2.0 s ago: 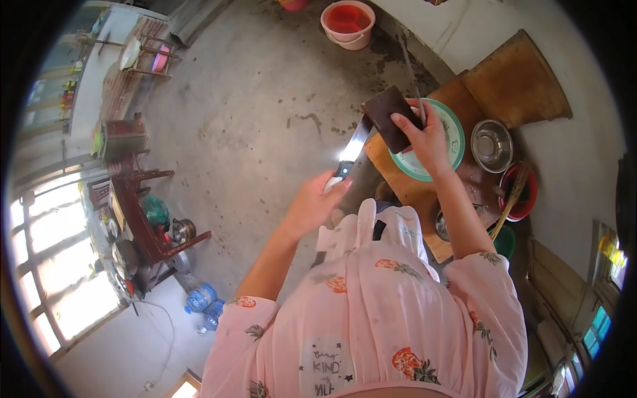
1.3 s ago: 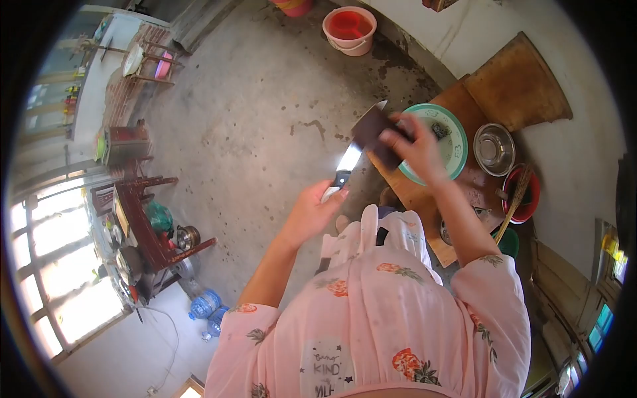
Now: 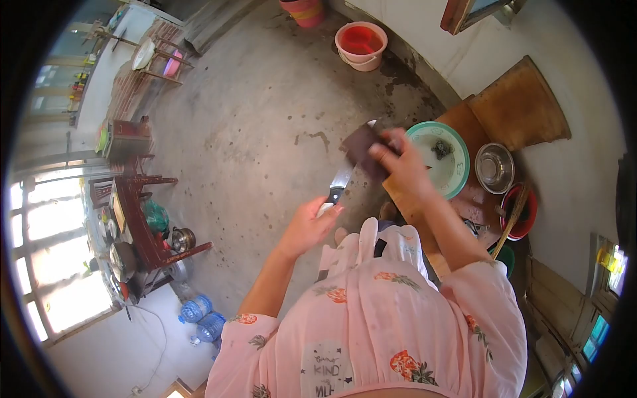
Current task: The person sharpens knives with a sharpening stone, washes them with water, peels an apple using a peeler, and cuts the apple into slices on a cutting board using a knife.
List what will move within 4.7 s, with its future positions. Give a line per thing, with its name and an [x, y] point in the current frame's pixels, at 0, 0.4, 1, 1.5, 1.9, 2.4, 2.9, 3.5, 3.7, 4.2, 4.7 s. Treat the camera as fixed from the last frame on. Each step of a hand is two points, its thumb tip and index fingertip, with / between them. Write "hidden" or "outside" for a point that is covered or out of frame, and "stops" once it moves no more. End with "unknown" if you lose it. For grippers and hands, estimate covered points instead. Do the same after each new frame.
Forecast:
large knife with black and white handle: [344, 174] [325, 188] [275, 214] [265, 219] [251, 227] [248, 228] [247, 228] [243, 229] stops
small pointed knife: [399, 129] [404, 122] [411, 113] [311, 154] [279, 201] hidden hidden [334, 119] [295, 155] [299, 153] [295, 166]
dark brown sharpening stone: [369, 152] [351, 160] [383, 140] [302, 191] [274, 224] [273, 222] [272, 216] [318, 159] [286, 192] [293, 193] [270, 212]
left hand: [338, 207]/[341, 211] [322, 221]/[323, 225] [276, 230]/[276, 226] [260, 248]/[255, 238] [249, 250]/[244, 239] [248, 254]/[243, 243] [245, 255]/[240, 243] [238, 257]/[234, 246] [238, 258]/[234, 246] [239, 260]/[235, 248] [239, 255]/[234, 244]
right hand: [376, 150]/[382, 137] [352, 159]/[360, 144] [390, 136]/[399, 130] [297, 201]/[306, 180] [280, 214]/[286, 197] [276, 222]/[281, 205] [273, 223]/[279, 206] [316, 158]/[325, 145] [286, 193]/[295, 177] [288, 198]/[296, 183] [269, 210]/[278, 193]

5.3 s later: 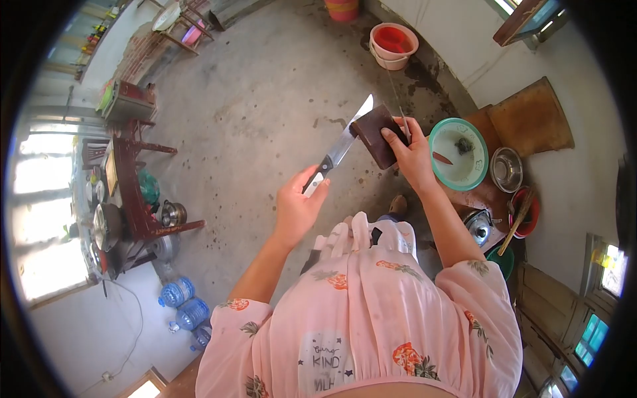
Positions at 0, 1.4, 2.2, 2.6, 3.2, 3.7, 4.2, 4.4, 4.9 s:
large knife with black and white handle: [337, 152] [340, 163] [346, 167] [331, 160] [353, 157] [404, 134] [447, 136] [455, 158] [509, 314]
small pointed knife: [400, 109] [383, 141] [424, 85] [375, 131] [411, 114] [483, 127] [505, 171] [513, 213] [480, 366]
dark brown sharpening stone: [379, 136] [355, 155] [387, 117] [354, 140] [389, 117] [475, 130] [487, 168] [487, 202] [478, 350]
left hand: [325, 182]/[319, 169] [326, 187]/[341, 201] [330, 193]/[344, 207] [318, 182]/[333, 197] [338, 176]/[347, 191] [388, 149]/[395, 164] [433, 148]/[436, 164] [441, 167]/[438, 183] [496, 313]/[488, 322]
right hand: [379, 141]/[386, 130] [371, 139]/[377, 126] [398, 111]/[403, 108] [364, 135]/[372, 127] [393, 117]/[398, 112] [476, 136]/[469, 136] [499, 173]/[490, 171] [498, 210]/[492, 211] [477, 359]/[471, 358]

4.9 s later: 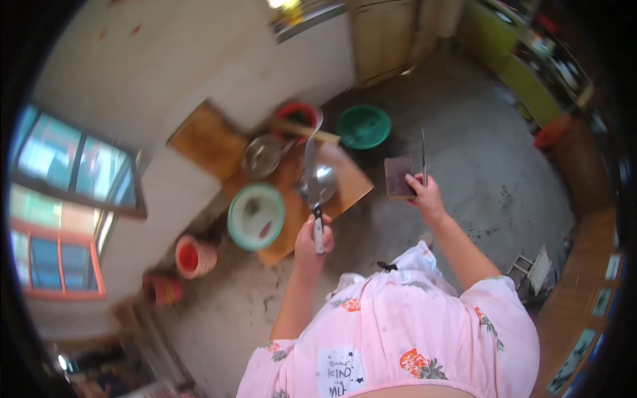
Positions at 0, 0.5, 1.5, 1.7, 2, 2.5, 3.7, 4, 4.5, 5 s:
large knife with black and white handle: [314, 194] [469, 82] [485, 16] [473, 9] [464, 5] [474, 1] [538, 108] [507, 120] [464, 224] [328, 281]
small pointed knife: [424, 159] [556, 145] [540, 51] [523, 26] [513, 8] hidden [491, 59] [488, 105] [457, 211] [332, 269]
dark brown sharpening stone: [399, 177] [541, 138] [532, 52] [518, 28] [509, 9] hidden hidden hidden hidden hidden
left hand: [315, 216]/[329, 220] [467, 90]/[472, 98] [486, 17]/[488, 21] [476, 14]/[477, 16] [470, 11]/[469, 11] [482, 6]/[481, 7] [535, 100]/[535, 101] [512, 113]/[511, 116] [473, 210]/[474, 213] [350, 276]/[353, 276]
right hand: [411, 175]/[416, 178] [544, 143]/[545, 149] [534, 54]/[535, 55] [521, 31]/[521, 30] [512, 12]/[511, 11] outside [498, 65]/[497, 64] [499, 106]/[499, 109] [472, 205]/[470, 211] [331, 221]/[332, 226]

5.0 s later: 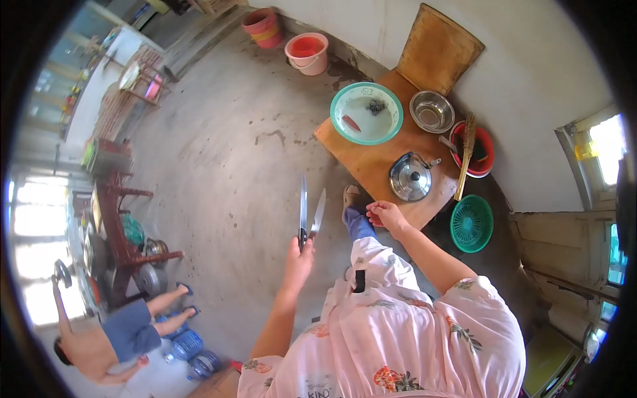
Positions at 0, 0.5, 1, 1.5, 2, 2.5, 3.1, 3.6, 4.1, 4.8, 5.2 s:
large knife with black and white handle: [303, 216] [326, 113] [343, 101] [349, 100] [315, 65] [205, 61] [253, 33] [264, 38] [254, 37] [177, 72] [153, 120]
small pointed knife: [317, 219] [333, 117] [348, 105] [352, 103] [317, 67] [207, 64] [255, 34] [266, 38] [256, 37] [180, 70] [156, 116]
red plastic water ladle: [306, 47] [306, 47] [306, 47] [306, 47] [306, 47] [306, 47] [304, 44] [305, 48] [305, 43] [240, 33] [180, 72]
left hand: [310, 241]/[310, 243] [325, 123]/[327, 128] [340, 109]/[340, 113] [348, 105]/[348, 108] [313, 74]/[311, 76] [209, 61]/[210, 63] [254, 33]/[255, 35] [265, 38]/[266, 41] [256, 36]/[257, 38] [183, 69]/[185, 70] [157, 112]/[161, 111]
right hand: [373, 208]/[367, 209] [362, 124]/[362, 127] [376, 116]/[377, 118] [387, 105]/[390, 105] [371, 105]/[381, 106] [385, 77]/[387, 78] [313, 43]/[316, 46] [307, 45]/[311, 48] [300, 43]/[301, 45] [236, 32]/[238, 34] [180, 59]/[181, 64]

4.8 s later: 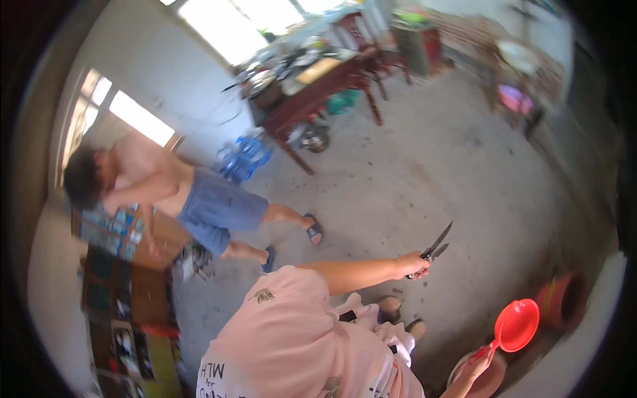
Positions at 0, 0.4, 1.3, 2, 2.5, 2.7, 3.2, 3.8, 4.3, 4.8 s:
large knife with black and white handle: [433, 248] [310, 237] [257, 379] outside outside outside outside hidden hidden outside
small pointed knife: [434, 255] [316, 240] hidden hidden hidden hidden hidden hidden hidden outside
red plastic water ladle: [516, 326] [478, 209] [242, 284] outside outside outside outside outside outside outside
left hand: [429, 265]/[428, 267] [319, 243]/[322, 250] [248, 374]/[250, 373] outside outside outside outside outside outside outside
right hand: [492, 347]/[492, 343] [473, 240]/[471, 235] [253, 287]/[256, 286] outside outside outside outside outside outside outside

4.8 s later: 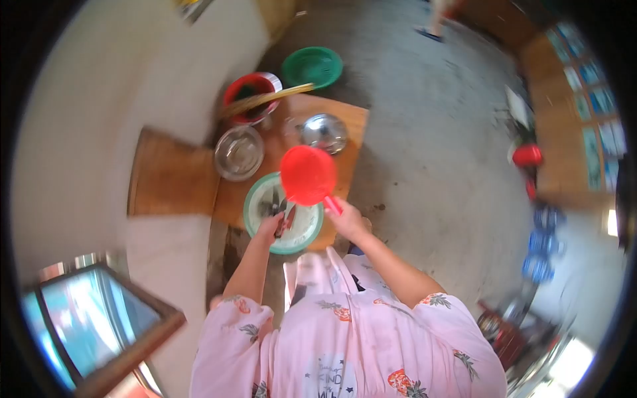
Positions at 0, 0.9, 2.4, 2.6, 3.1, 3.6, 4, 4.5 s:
large knife with black and white handle: [275, 207] [265, 226] outside outside outside [462, 371] outside outside
small pointed knife: [283, 210] [272, 226] outside outside hidden hidden hidden outside
red plastic water ladle: [308, 176] [251, 155] [242, 278] [238, 307] [226, 329] [238, 337] [238, 337] hidden
left hand: [282, 212]/[285, 217] [280, 233]/[282, 236] outside/[329, 397] outside outside [460, 371]/[458, 370] outside outside
right hand: [328, 210]/[333, 197] [261, 173]/[267, 170] [260, 312]/[264, 311] [250, 336]/[254, 335] [221, 345]/[225, 341] [294, 343]/[296, 344] outside outside

